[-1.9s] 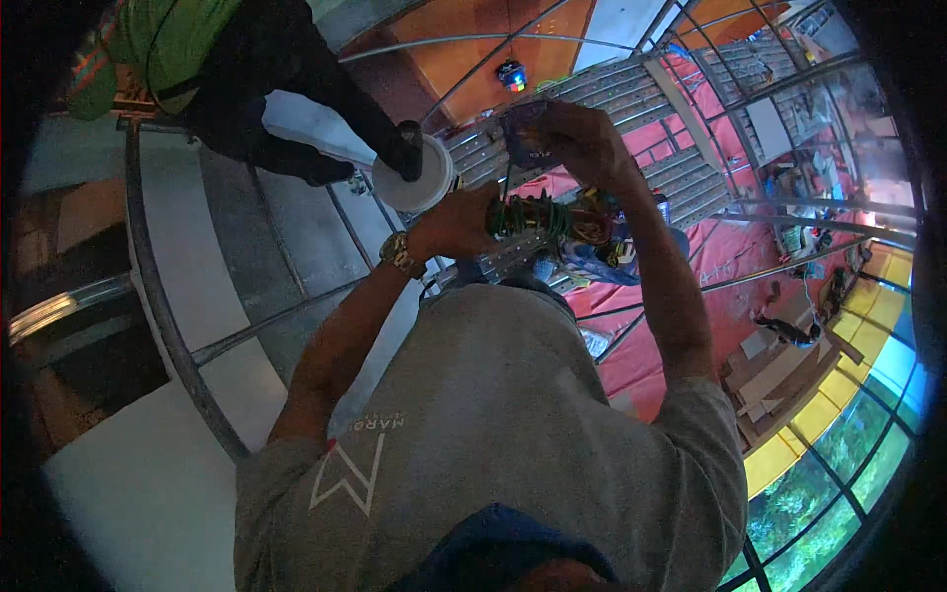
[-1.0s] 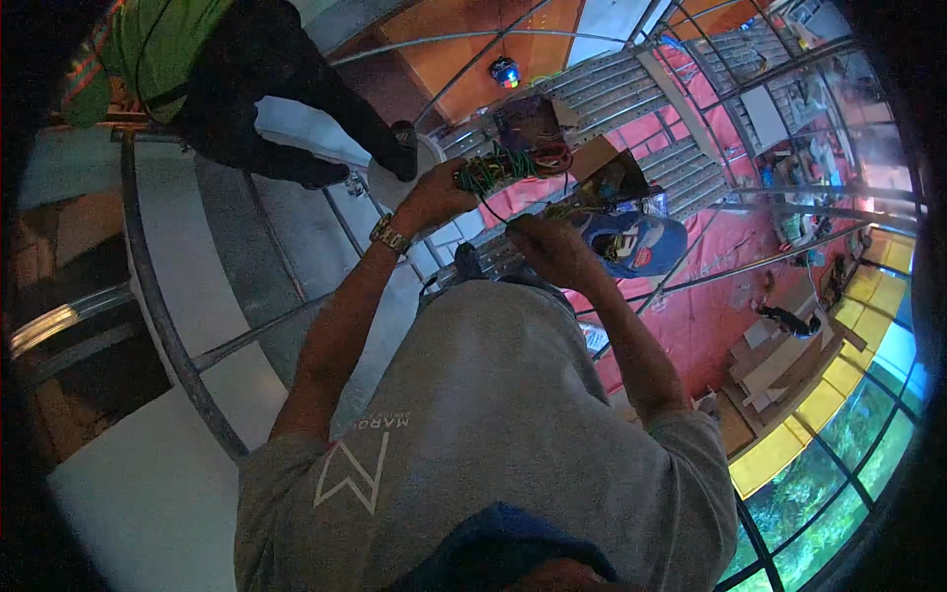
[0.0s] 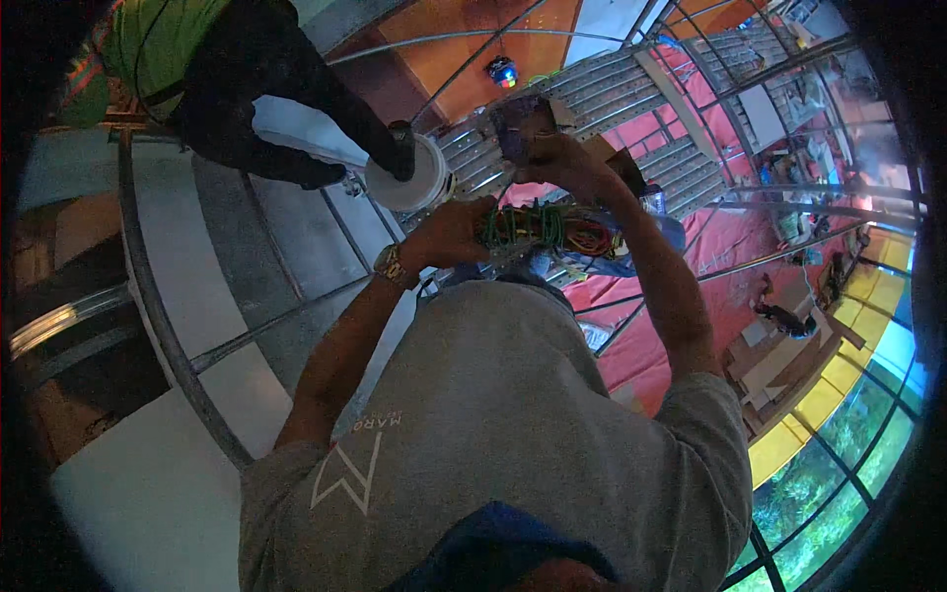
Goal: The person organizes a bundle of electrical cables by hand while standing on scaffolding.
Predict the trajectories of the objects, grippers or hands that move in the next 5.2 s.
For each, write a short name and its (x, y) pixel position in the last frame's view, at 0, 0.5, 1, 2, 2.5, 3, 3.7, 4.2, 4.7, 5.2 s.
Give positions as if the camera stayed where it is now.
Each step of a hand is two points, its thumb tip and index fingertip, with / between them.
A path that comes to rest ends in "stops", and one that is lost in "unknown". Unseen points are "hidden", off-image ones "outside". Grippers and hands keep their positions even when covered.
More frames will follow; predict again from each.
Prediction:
bundle of green and multicolored electrical cables: (542, 228) (539, 232) (498, 159) (529, 237) (488, 170) (494, 216) (525, 195) (497, 134) (497, 164) (523, 172)
left hand: (489, 250)/(497, 209) (484, 256)/(495, 220) (461, 200)/(459, 156) (485, 250)/(493, 209) (452, 211)/(453, 164) (475, 235)/(486, 196) (496, 227)/(500, 171) (479, 172)/(463, 119) (499, 180)/(480, 147) (489, 206)/(474, 151)
right hand: (527, 174)/(525, 168) (519, 167)/(517, 163) (510, 267)/(500, 258) (509, 163)/(506, 152) (516, 246)/(508, 235) (523, 192)/(523, 181) (510, 150)/(504, 132) (508, 209)/(500, 192) (523, 158)/(509, 144) (519, 212)/(503, 194)

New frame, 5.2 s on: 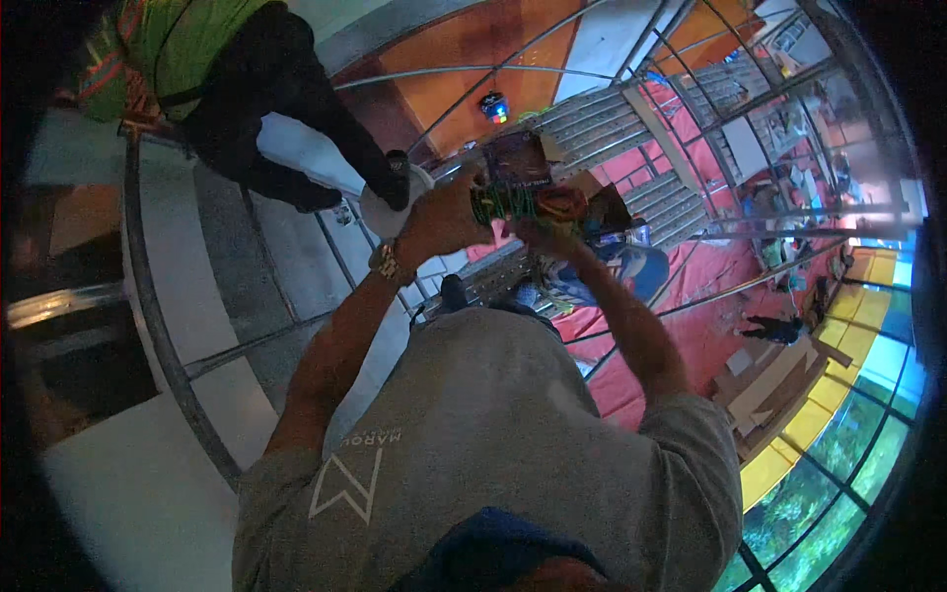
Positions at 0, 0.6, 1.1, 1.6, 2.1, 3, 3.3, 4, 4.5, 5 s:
bundle of green and multicolored electrical cables: (521, 203) (512, 206) (527, 211) (502, 196) (529, 245) (501, 187) (521, 234) (518, 238) (506, 218) (509, 232)
left hand: (491, 233)/(478, 181) (486, 227)/(477, 184) (495, 241)/(488, 186) (471, 215)/(459, 162) (495, 248)/(494, 210) (473, 208)/(470, 160) (483, 240)/(496, 199) (482, 250)/(498, 208) (484, 233)/(489, 192) (491, 253)/(498, 213)
right hand: (514, 242)/(500, 224) (537, 197)/(531, 182) (512, 209)/(499, 204) (524, 248)/(519, 235) (528, 176)/(528, 163) (550, 237)/(545, 223) (559, 162)/(552, 147) (519, 221)/(515, 213) (540, 233)/(540, 225) (526, 230)/(517, 220)

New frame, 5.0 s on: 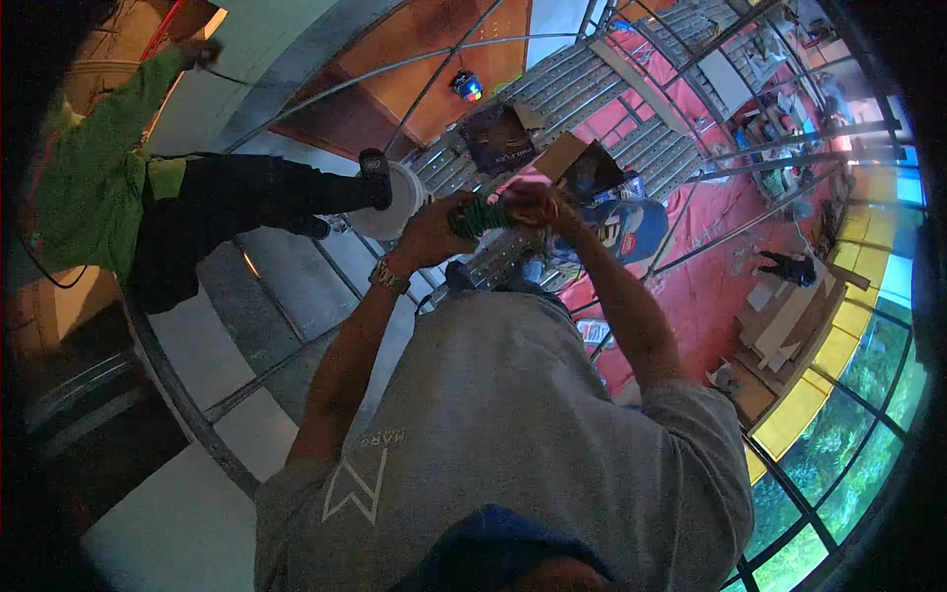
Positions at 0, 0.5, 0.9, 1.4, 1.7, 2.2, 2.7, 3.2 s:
bundle of green and multicolored electrical cables: (490, 216) (473, 198) (481, 220) (478, 224) (495, 220) (462, 196) (471, 193) (497, 226)
left hand: (474, 242)/(473, 199) (466, 222)/(449, 194) (473, 248)/(461, 208) (475, 258)/(474, 225) (478, 247)/(480, 212) (456, 215)/(449, 184) (465, 213)/(463, 178) (500, 241)/(486, 206)
right hand: (509, 209)/(498, 201) (520, 220)/(508, 206) (503, 218)/(499, 207) (496, 213)/(491, 204) (513, 202)/(499, 195) (532, 232)/(518, 220) (513, 231)/(497, 218) (514, 198)/(506, 179)

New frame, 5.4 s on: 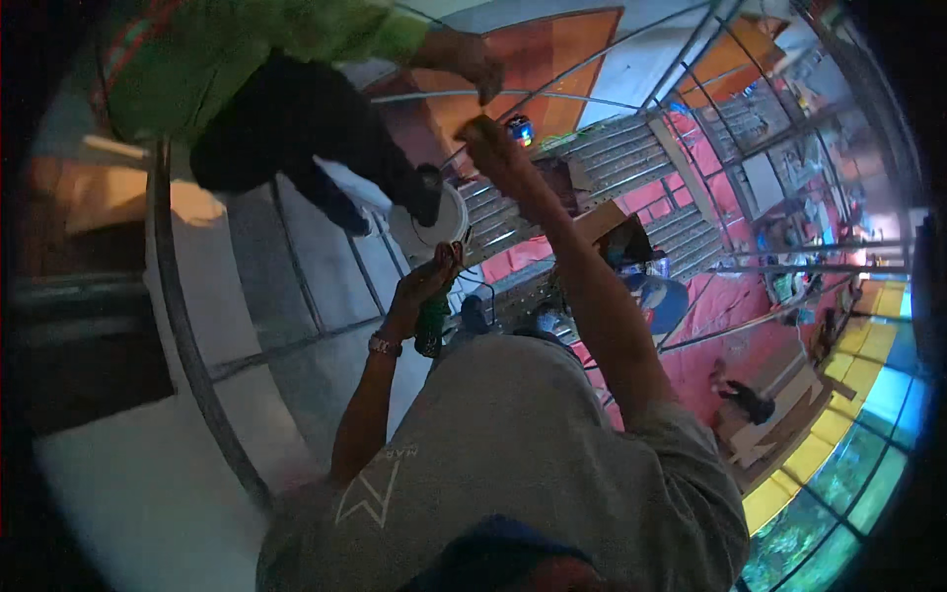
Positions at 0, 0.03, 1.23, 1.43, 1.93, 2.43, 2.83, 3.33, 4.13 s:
bundle of green and multicolored electrical cables: (434, 308) (432, 308) (413, 255) (425, 249) (473, 242) (478, 252) (485, 245) (489, 236) (497, 241)
left hand: (444, 277)/(445, 265) (438, 276)/(441, 266) (387, 221)/(410, 224) (405, 210)/(427, 219) (471, 197)/(497, 205) (468, 192)/(509, 214) (490, 196)/(508, 211) (514, 200)/(499, 189) (515, 208)/(506, 206)
right hand: (467, 162)/(463, 121) (476, 170)/(471, 131) (682, 338)/(669, 343) (652, 309)/(642, 292) (535, 255)/(528, 225) (545, 259)/(527, 245) (546, 219)/(542, 226) (523, 234)/(529, 229) (527, 221)/(530, 219)

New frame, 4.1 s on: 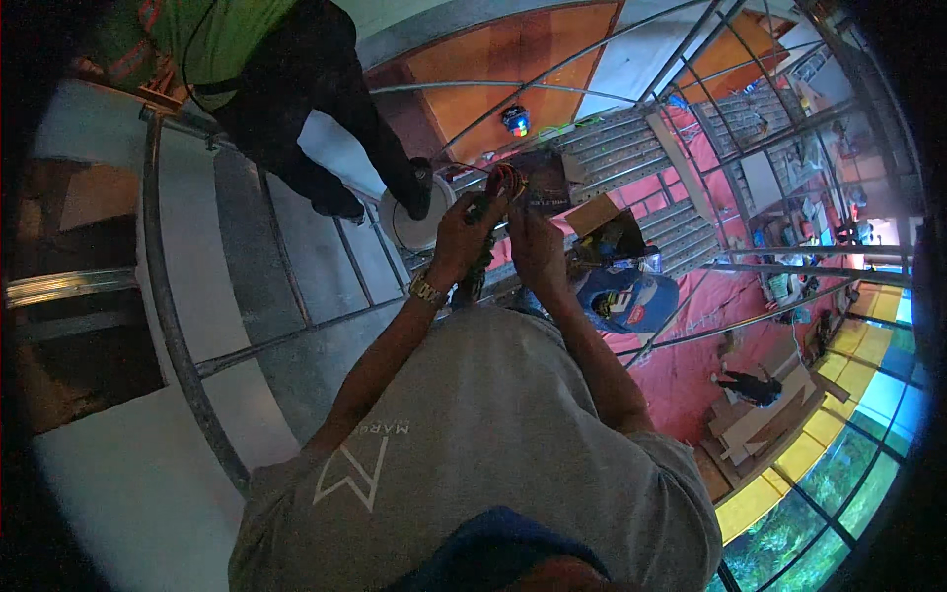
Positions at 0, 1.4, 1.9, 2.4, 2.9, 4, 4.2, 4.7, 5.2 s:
bundle of green and multicolored electrical cables: (482, 234) (477, 233) (460, 250) (469, 251) (469, 248) (472, 262) (474, 260) (445, 245) (449, 255)
left hand: (501, 201)/(493, 199) (501, 227)/(486, 217) (477, 213)/(474, 212) (486, 218)/(482, 214) (484, 209)/(481, 207) (485, 220)/(492, 220) (487, 218)/(493, 224) (430, 194)/(473, 210) (419, 207)/(476, 226)
right hand: (513, 214)/(516, 212) (512, 220)/(509, 202) (494, 224)/(494, 223) (498, 215)/(497, 224) (502, 210)/(498, 209) (492, 199)/(499, 190) (491, 199)/(498, 190) (513, 216)/(511, 196) (507, 209)/(498, 196)

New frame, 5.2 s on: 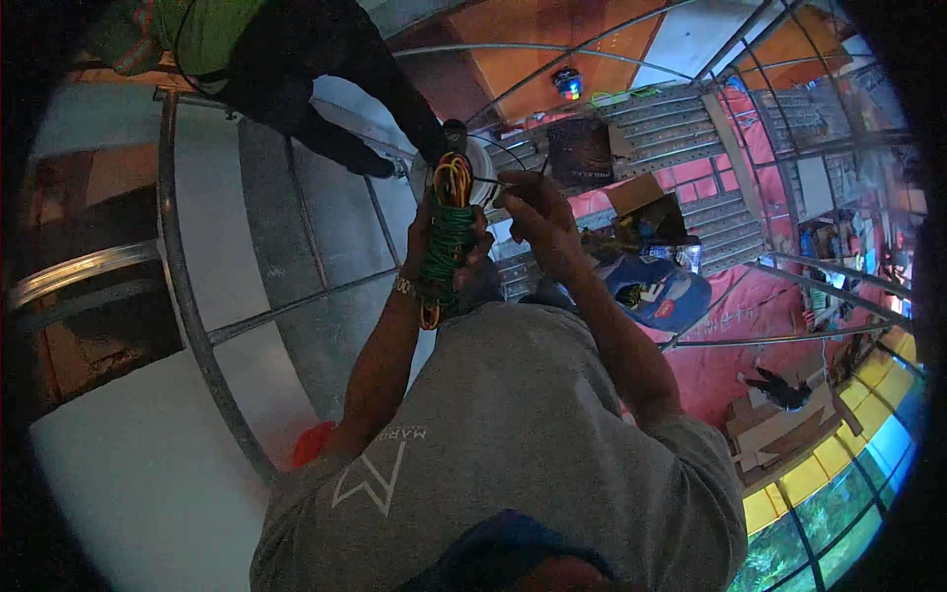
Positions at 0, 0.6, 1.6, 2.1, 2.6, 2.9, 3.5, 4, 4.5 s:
bundle of green and multicolored electrical cables: (447, 240) (424, 251) (425, 261) (435, 259) (434, 247) (437, 230) (484, 233) (486, 248) (455, 257)
left hand: (420, 186)/(479, 210) (417, 200)/(454, 224) (455, 235)/(461, 238) (464, 247)/(477, 232) (446, 209)/(462, 210) (443, 217)/(462, 207) (482, 216)/(499, 225) (475, 264)/(489, 251) (436, 268)/(445, 254)
right hand: (513, 195)/(507, 177) (486, 200)/(488, 196) (494, 215)/(506, 202) (525, 221)/(522, 228) (555, 243)/(563, 225) (552, 235)/(543, 226) (502, 261)/(496, 240) (558, 200)/(546, 191) (622, 197)/(629, 183)

